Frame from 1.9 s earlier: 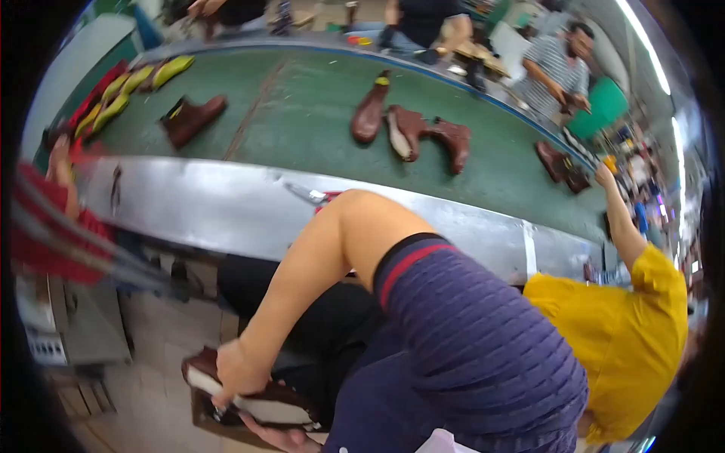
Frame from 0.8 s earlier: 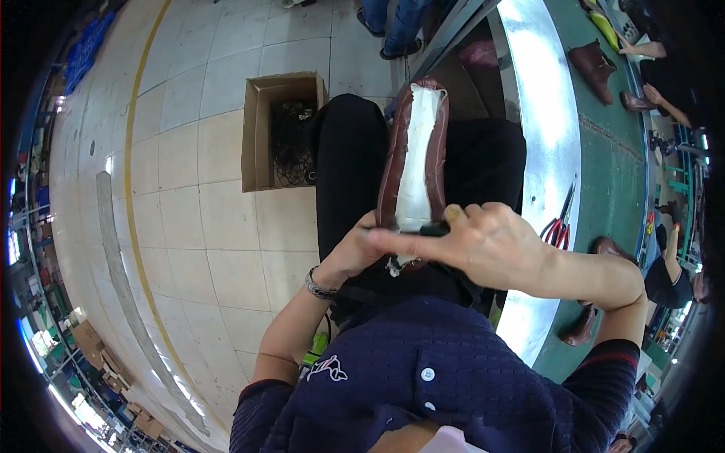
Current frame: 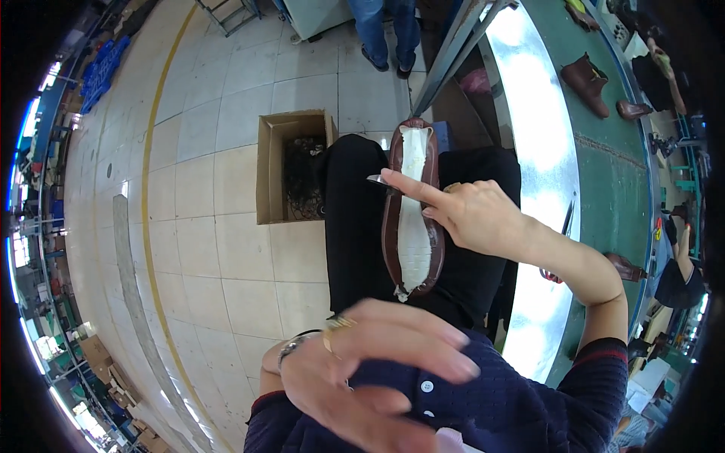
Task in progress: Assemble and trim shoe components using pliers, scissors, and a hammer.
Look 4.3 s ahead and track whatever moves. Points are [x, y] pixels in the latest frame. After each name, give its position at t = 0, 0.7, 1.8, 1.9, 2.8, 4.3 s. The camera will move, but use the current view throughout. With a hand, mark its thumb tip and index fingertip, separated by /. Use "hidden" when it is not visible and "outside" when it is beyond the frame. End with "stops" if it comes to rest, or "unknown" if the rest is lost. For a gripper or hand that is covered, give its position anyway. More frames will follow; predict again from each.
brown leather ankle boot: [413, 213] [410, 205] [433, 242] [434, 247] [436, 251] [571, 208]
green-handled lasting pliers: [408, 188] [471, 156] [462, 294] [464, 301] [471, 301] [518, 240]
left hand: [423, 431]/[437, 410] [387, 196]/[373, 178] [442, 212]/[432, 207] [446, 216]/[437, 212] [449, 222]/[440, 225] [669, 195]/[622, 10]
right hand: [433, 213]/[392, 175] [472, 182]/[476, 142] [462, 279]/[459, 296] [462, 287]/[465, 305] [465, 292]/[473, 307] [553, 248]/[561, 238]

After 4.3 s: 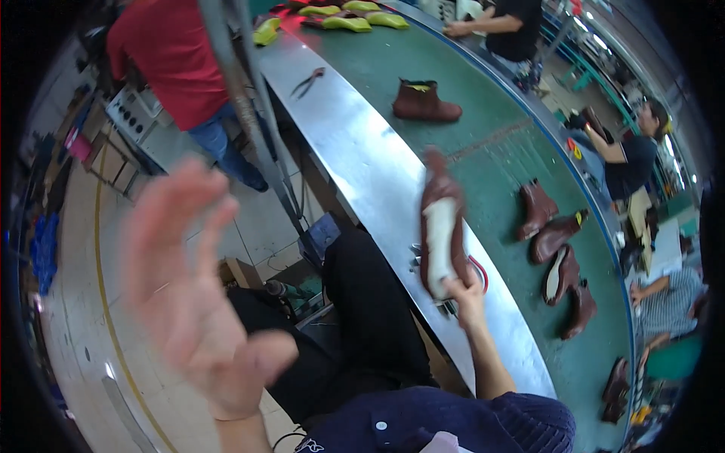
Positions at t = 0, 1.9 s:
brown leather ankle boot: [442, 229] [584, 401]

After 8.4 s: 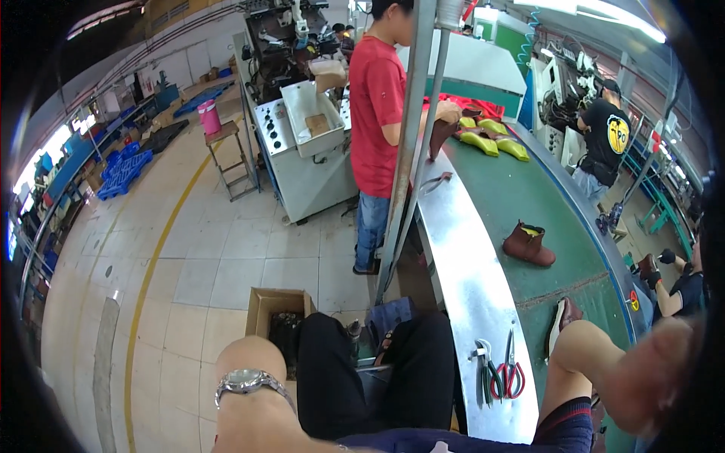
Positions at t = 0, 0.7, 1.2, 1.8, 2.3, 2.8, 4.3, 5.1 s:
brown leather ankle boot: [528, 246] [528, 246] [528, 246] [528, 246] [528, 246] [528, 246] [528, 246] [540, 262]

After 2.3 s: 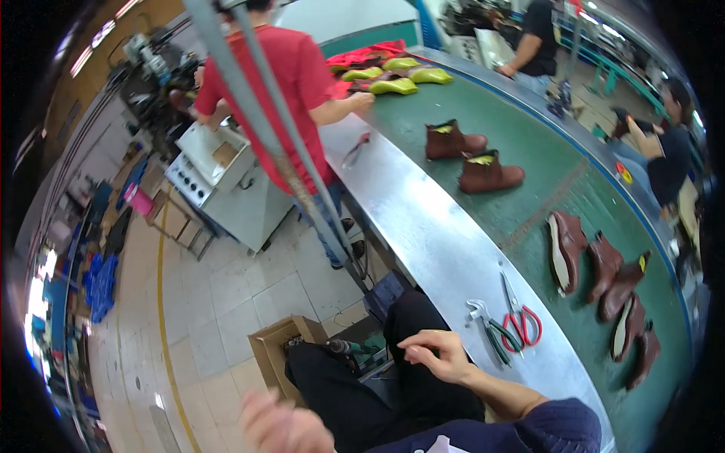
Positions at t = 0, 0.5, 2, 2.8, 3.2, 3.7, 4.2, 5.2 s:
brown leather ankle boot: [488, 174] [488, 174] [488, 174] [510, 187] [485, 222] [375, 325] [369, 304] [430, 277]
left hand: [310, 435]/[284, 425] [333, 354]/[315, 345] [324, 365]/[309, 353] [330, 352]/[317, 339] [348, 321]/[327, 291] [401, 361]/[360, 289] [405, 344]/[364, 283] [432, 256]/[422, 242]
right hand: [411, 353]/[405, 347] outside outside [474, 184]/[481, 182] [494, 181]/[495, 185] [360, 267]/[365, 273] [374, 260]/[365, 233] [455, 274]/[450, 277]

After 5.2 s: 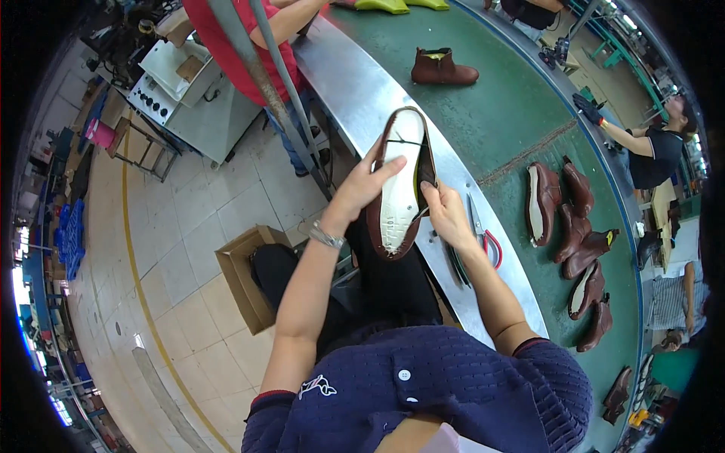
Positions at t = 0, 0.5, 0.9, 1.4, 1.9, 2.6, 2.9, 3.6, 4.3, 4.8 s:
brown leather ankle boot: [401, 183] [421, 164] [431, 165] [457, 186] [444, 175] [416, 164] [421, 167] [415, 163] stops
left hand: [405, 162]/[394, 149] [394, 182]/[393, 168] [424, 167]/[411, 136] [473, 192]/[454, 163] [445, 173]/[438, 147] [412, 211]/[409, 163] [410, 217]/[407, 175] [405, 213]/[401, 169] [406, 208]/[395, 165] [409, 217]/[402, 167]
right hand: [426, 184]/[420, 187] [441, 191]/[439, 176] [458, 207]/[449, 178] [483, 199]/[481, 181] [454, 192]/[467, 171] [433, 188]/[429, 147] [425, 199]/[412, 171] [411, 196]/[410, 170] [427, 178]/[431, 137] [415, 194]/[418, 141]

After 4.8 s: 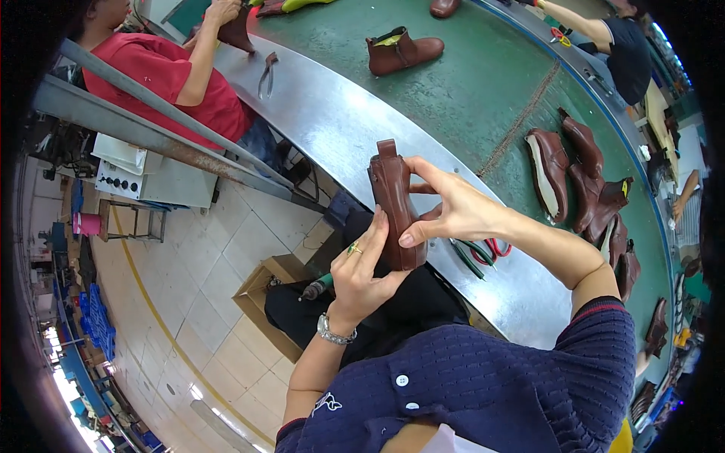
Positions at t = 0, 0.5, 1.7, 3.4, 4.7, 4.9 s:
brown leather ankle boot: [397, 210] [388, 198] [363, 184] [334, 318] [332, 315] [329, 314]
green-handled lasting pliers: [464, 251] [464, 251] [464, 251] [332, 302] [322, 283] [272, 271]
left hand: [407, 258]/[383, 211] [399, 249]/[374, 201] [383, 234]/[312, 182] [291, 304]/[286, 284] [289, 282]/[284, 269] [287, 283]/[280, 269]
right hand: [406, 243]/[393, 168] [402, 210]/[400, 144] [386, 242]/[386, 183] [329, 317]/[320, 278] [334, 293]/[302, 271] [302, 289]/[261, 268]

